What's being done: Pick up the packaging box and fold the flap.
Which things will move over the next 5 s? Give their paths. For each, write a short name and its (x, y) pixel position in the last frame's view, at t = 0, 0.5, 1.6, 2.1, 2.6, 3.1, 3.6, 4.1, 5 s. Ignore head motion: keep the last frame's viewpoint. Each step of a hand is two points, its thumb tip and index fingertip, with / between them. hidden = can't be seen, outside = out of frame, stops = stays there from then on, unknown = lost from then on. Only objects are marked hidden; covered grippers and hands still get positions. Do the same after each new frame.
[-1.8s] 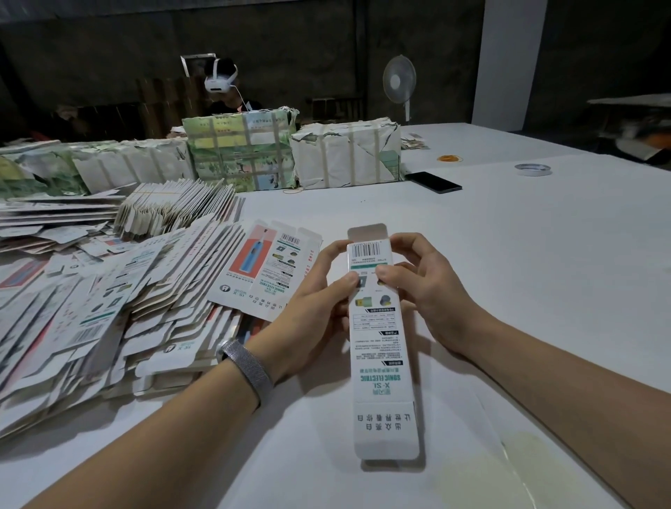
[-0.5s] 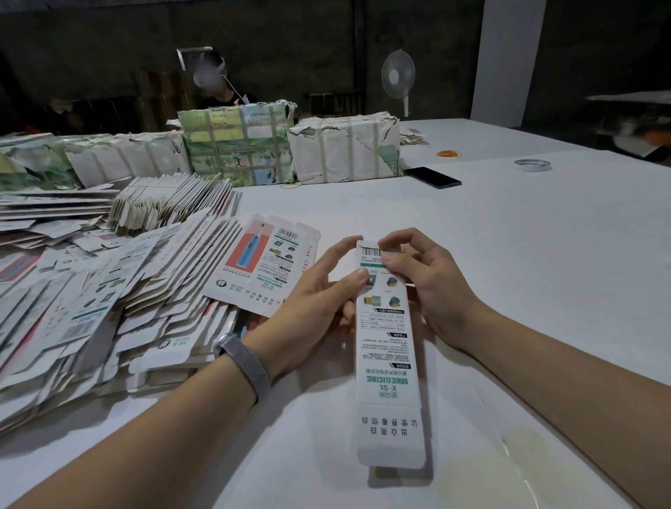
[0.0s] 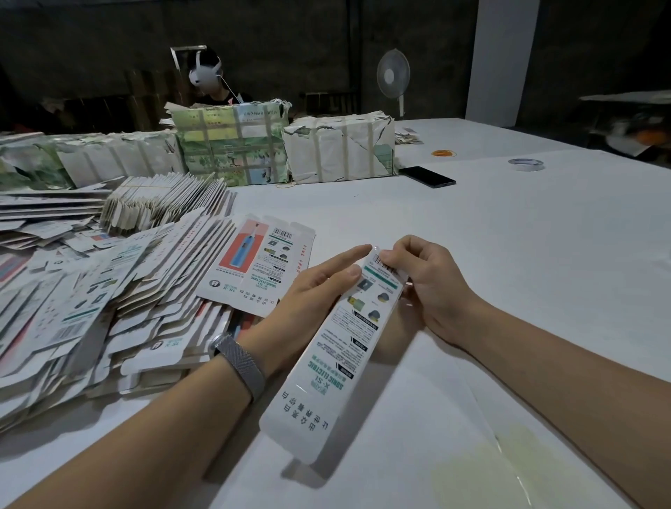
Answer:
white toothbrush packaging box: (341, 346) (335, 349) (329, 349) (332, 357) (344, 345) (360, 344) (369, 344) (377, 343) outside
left hand: (358, 272)/(374, 248) (355, 273)/(372, 246) (351, 276)/(371, 252) (343, 279)/(367, 250) (341, 268)/(348, 239) (342, 271)/(350, 236) (346, 272)/(350, 243) (350, 273)/(354, 250) (360, 269)/(351, 241)
right hand: (377, 254)/(402, 266) (380, 251)/(379, 256) (382, 250)/(370, 257) (381, 238)/(378, 253) (375, 248)/(369, 240) (375, 250)/(364, 239) (377, 247)/(374, 245) (378, 246)/(375, 242) outside

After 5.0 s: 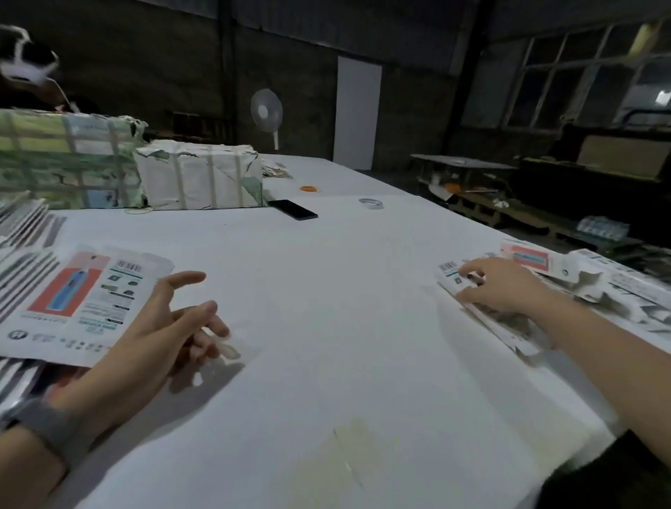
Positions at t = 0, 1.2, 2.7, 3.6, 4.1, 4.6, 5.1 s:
white toothbrush packaging box: (491, 310) (458, 277) hidden hidden hidden hidden hidden
white toothbrush packaging box: (89, 302) (85, 296) (189, 314) (195, 318) (196, 323) (205, 325) (219, 328)
left hand: (214, 300)/(207, 273) (187, 325)/(179, 297) (147, 270)/(200, 273) (162, 270)/(202, 271) (172, 278)/(204, 277) (174, 276)/(201, 277) (181, 282)/(166, 249)
right hand: (455, 298)/(456, 274) (208, 319)/(197, 310) (205, 291)/(203, 271) (195, 292)/(194, 270) (203, 292)/(187, 276) (210, 291)/(198, 271) (216, 292)/(208, 274)

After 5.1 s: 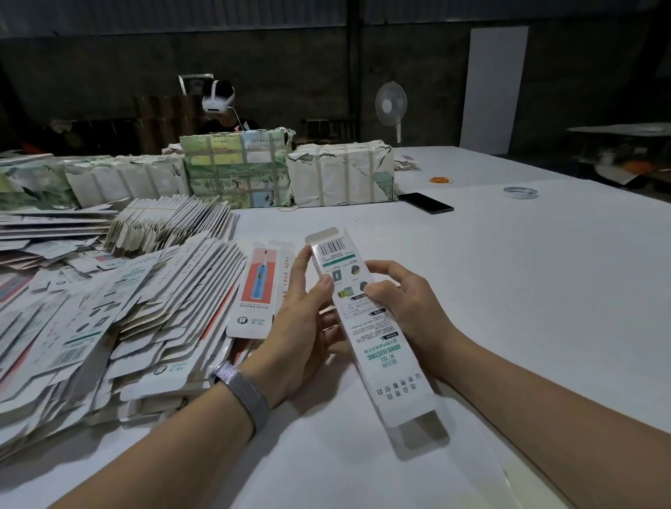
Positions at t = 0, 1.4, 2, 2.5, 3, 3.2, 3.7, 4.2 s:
white toothbrush packaging box: (369, 325) (401, 358) (406, 362) (408, 362) (412, 371) (413, 372) stops
left hand: (332, 276)/(321, 244) (370, 304)/(358, 269) (369, 306)/(346, 272) (374, 307)/(355, 276) (377, 312)/(363, 278) (376, 312)/(364, 274) (378, 312)/(363, 276) (377, 319)/(365, 270)
right hand: (364, 288)/(355, 269) (380, 277)/(369, 265) (380, 277)/(380, 257) (377, 278)/(361, 266) (374, 276)/(374, 271) (379, 278)/(376, 274) (371, 274)/(376, 278) (371, 270)/(371, 276)

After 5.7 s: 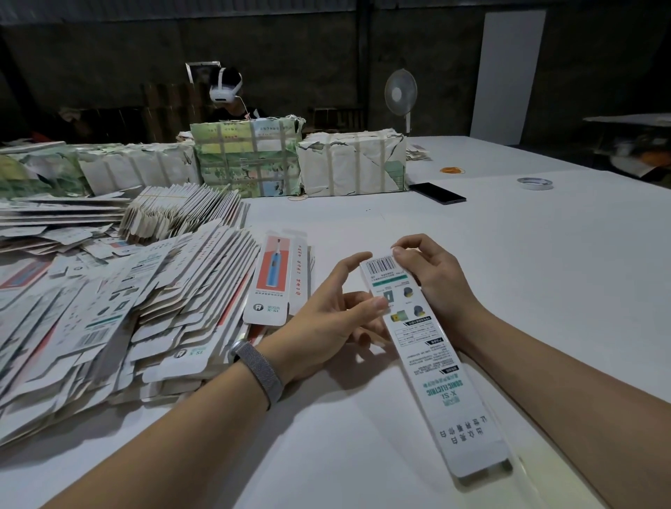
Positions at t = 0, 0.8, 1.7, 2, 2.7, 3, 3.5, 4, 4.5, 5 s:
white toothbrush packaging box: (428, 357) (422, 354) (422, 330) (463, 340) outside outside outside hidden hidden hidden
white toothbrush packaging box: (279, 276) (279, 276) (279, 276) (279, 276) (279, 276) (279, 276) (283, 260) (317, 240) (378, 291) (363, 297)
left hand: (386, 305)/(377, 258) (385, 300)/(379, 262) (382, 283)/(353, 259) (382, 286)/(361, 256) (384, 290)/(381, 288) (384, 298)/(393, 297) (334, 303)/(328, 268) (296, 273)/(319, 230) (352, 285)/(341, 257) (327, 256)/(370, 263)
right hand: (397, 248)/(396, 256) (398, 248)/(395, 254) (379, 279)/(370, 259) (411, 308)/(404, 260) outside (575, 280)/(562, 265) (373, 296)/(360, 290) (372, 289)/(361, 284) (386, 273)/(395, 231) (364, 269)/(372, 234)

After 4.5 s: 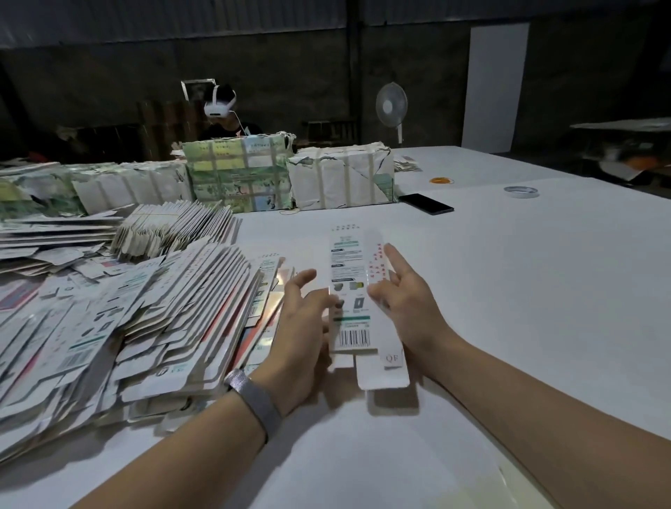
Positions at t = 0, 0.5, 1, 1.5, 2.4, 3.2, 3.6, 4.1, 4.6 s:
white toothbrush packaging box: (364, 304) (349, 310) (357, 319) (356, 317) (344, 325) (359, 338) (362, 340) (369, 353) (368, 358)
left hand: (337, 299)/(326, 272) (311, 272)/(354, 277) (329, 279)/(347, 282) (339, 278)/(338, 273) (349, 290)/(324, 238) (344, 283)/(325, 243) (332, 278)/(327, 249) (341, 285)/(345, 258) (345, 287)/(348, 262)
right hand: (370, 286)/(379, 244) (347, 283)/(356, 248) (349, 286)/(341, 257) (355, 283)/(350, 253) (352, 275)/(333, 286) (361, 277)/(342, 260) (363, 276)/(342, 261) (369, 276)/(352, 255) (369, 275)/(369, 255)

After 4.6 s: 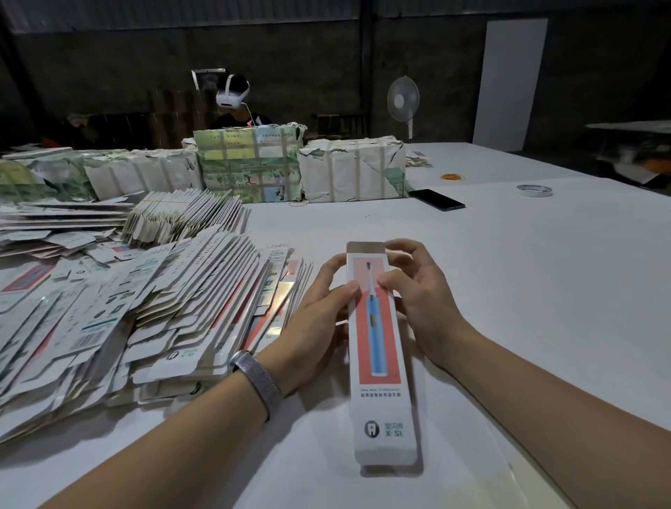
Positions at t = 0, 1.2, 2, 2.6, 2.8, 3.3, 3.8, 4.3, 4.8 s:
white toothbrush packaging box: (377, 351) (356, 365) (347, 366) (349, 371) (347, 372) (345, 380) (345, 368) (350, 367) (356, 367)
left hand: (357, 279)/(360, 254) (360, 285)/(370, 261) (361, 287)/(373, 266) (366, 293)/(381, 263) (366, 293)/(377, 258) (357, 295)/(375, 264) (344, 281)/(357, 261) (345, 286)/(358, 260) (349, 286)/(357, 260)
right hand: (381, 268)/(382, 247) (383, 269)/(375, 269) (381, 269)/(376, 277) (387, 268)/(385, 278) (387, 266)/(385, 279) (386, 267)/(377, 279) (368, 278)/(380, 256) (370, 277)/(382, 273) (367, 274)/(389, 273)

